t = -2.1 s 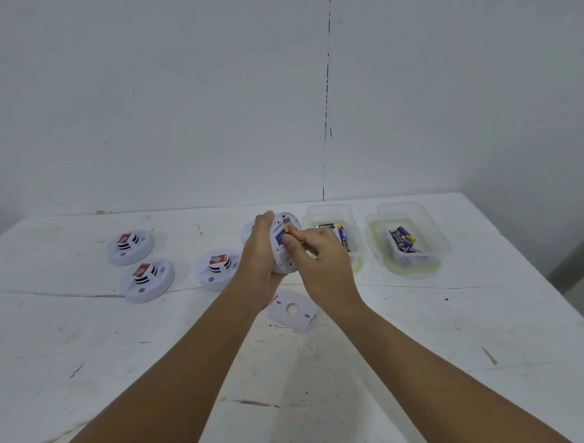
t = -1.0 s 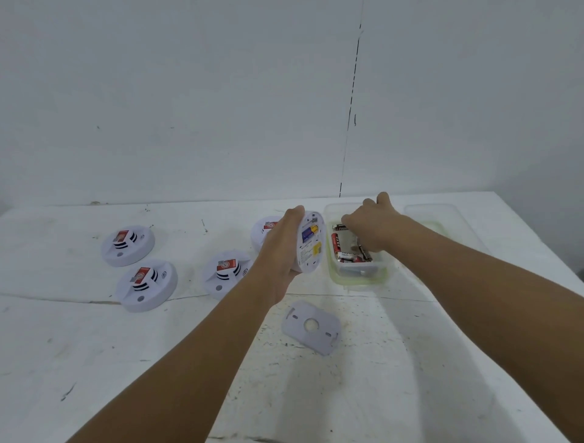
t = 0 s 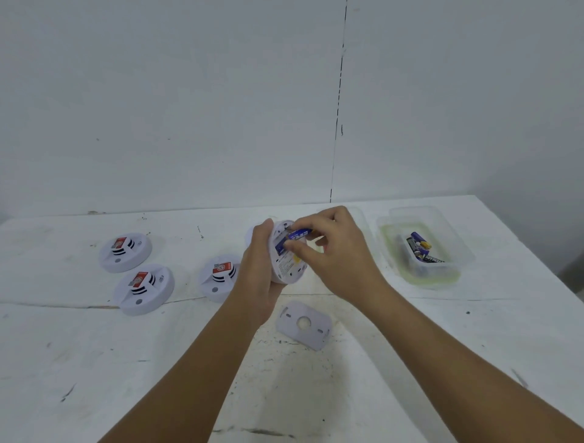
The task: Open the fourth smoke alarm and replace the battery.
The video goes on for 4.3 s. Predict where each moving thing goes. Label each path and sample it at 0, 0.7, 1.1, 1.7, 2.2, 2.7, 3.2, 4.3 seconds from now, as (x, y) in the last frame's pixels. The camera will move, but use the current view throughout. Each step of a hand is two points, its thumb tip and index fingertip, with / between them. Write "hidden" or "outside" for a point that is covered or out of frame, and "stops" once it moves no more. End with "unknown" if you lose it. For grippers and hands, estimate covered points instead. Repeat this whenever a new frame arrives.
white round smoke alarm: (287, 253) (274, 268) (277, 279) (280, 279) (278, 275) (278, 268) (281, 279) (248, 289)
white mounting plate: (304, 324) (304, 324) (304, 324) (304, 324) (304, 324) (304, 324) (304, 324) (304, 294)
blue and yellow battery: (283, 244) (271, 259) hidden hidden hidden (276, 248) (282, 258) (242, 272)
blue and yellow battery: (298, 235) (278, 269) (276, 271) (275, 268) (275, 264) (281, 256) (286, 265) (245, 281)
left hand: (269, 223)/(294, 227) (263, 240)/(293, 246) (262, 243)/(295, 249) (266, 241)/(298, 249) (265, 243)/(294, 245) (262, 237)/(287, 240) (269, 251)/(290, 253) (232, 262)/(254, 263)
right hand: (289, 243)/(291, 229) (275, 276)/(276, 263) (273, 281)/(273, 257) (274, 277)/(277, 257) (274, 270)/(275, 253) (270, 264)/(299, 245) (271, 272)/(297, 254) (296, 314)/(300, 273)

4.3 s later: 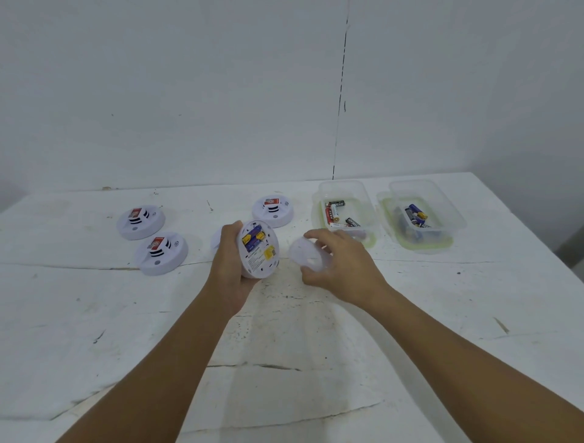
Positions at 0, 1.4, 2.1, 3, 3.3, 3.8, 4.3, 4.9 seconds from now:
white round smoke alarm: (257, 249) (270, 250) (271, 248) (291, 249) (291, 277) (299, 258) stops
white mounting plate: (308, 255) (274, 247) (278, 248) hidden hidden hidden hidden hidden
left hand: (243, 225)/(263, 227) (255, 223)/(280, 225) (266, 217)/(276, 221) (271, 243)/(270, 239) (289, 247)/(294, 242) (272, 255)/(279, 259) (271, 250)/(277, 239) (272, 252)/(280, 245)
right hand: (301, 272)/(305, 237) (264, 259)/(276, 233) (284, 237)/(278, 229) (307, 250)/(304, 239) (290, 254)/(285, 235) (314, 249)/(313, 244) (312, 256)/(309, 237) (309, 274)/(313, 233)

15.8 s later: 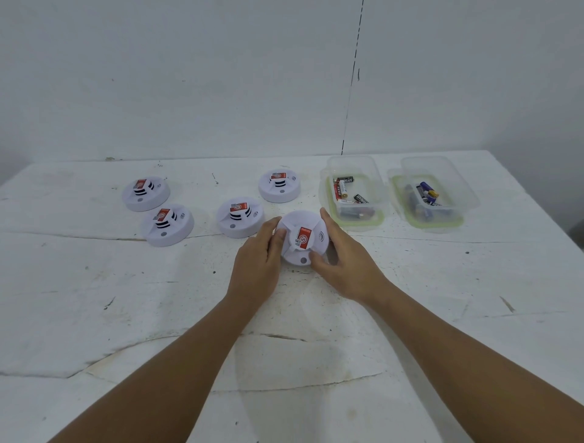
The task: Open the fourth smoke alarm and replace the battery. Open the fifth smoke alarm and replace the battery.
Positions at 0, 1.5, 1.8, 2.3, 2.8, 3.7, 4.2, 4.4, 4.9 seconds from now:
white round smoke alarm: (303, 237) (303, 238) (303, 238) (303, 239) (266, 219) (204, 181) (210, 185) stops
left hand: (279, 229)/(283, 220) (279, 229)/(283, 219) (279, 229)/(283, 219) (281, 230)/(286, 222) (239, 208)/(241, 198) (192, 179)/(188, 188) (192, 165)/(186, 157) (202, 160)/(203, 151) (269, 167)/(272, 153)
right hand: (309, 254)/(322, 207) (307, 254)/(322, 207) (307, 255)/(323, 207) (307, 255)/(322, 210) (282, 228)/(284, 199) (259, 179)/(259, 175) (259, 195)/(272, 171) (258, 184)/(278, 164) (302, 138)/(271, 170)

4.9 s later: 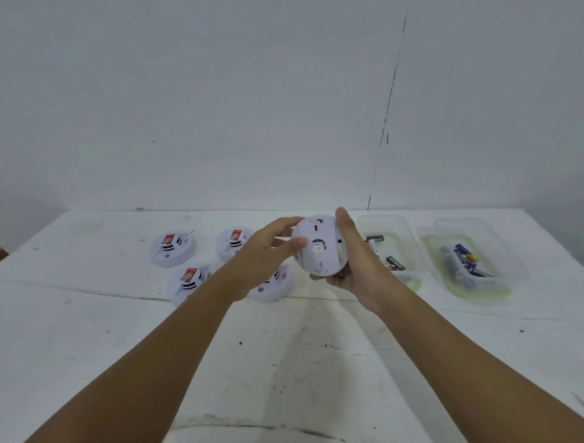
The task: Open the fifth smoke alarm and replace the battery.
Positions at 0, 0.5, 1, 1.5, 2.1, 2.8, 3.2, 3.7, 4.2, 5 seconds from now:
white round smoke alarm: (319, 245) (323, 271) (306, 284) (313, 277) (300, 299) (303, 280) (302, 286) (291, 278) (292, 281) (304, 294)
white mounting plate: (318, 245) (336, 275) (320, 290) (336, 285) (319, 308) (321, 286) (318, 292) (339, 302) (342, 338) (336, 350)
left hand: (304, 234)/(306, 219) (310, 240)/(329, 255) (299, 261)/(320, 256) (313, 267)/(325, 247) (306, 263)/(330, 278) (305, 247)/(325, 260) (305, 254)/(325, 276) (286, 249)/(307, 258) (281, 255)/(305, 261) (298, 266)/(324, 276)
right hand: (340, 209)/(306, 238) (354, 261)/(336, 271) (354, 264)/(355, 259) (333, 290)/(339, 254) (313, 328)/(306, 279) (307, 301)/(317, 262) (303, 310)/(311, 267) (327, 322)/(337, 282) (337, 346)/(332, 310) (305, 308)/(313, 285)

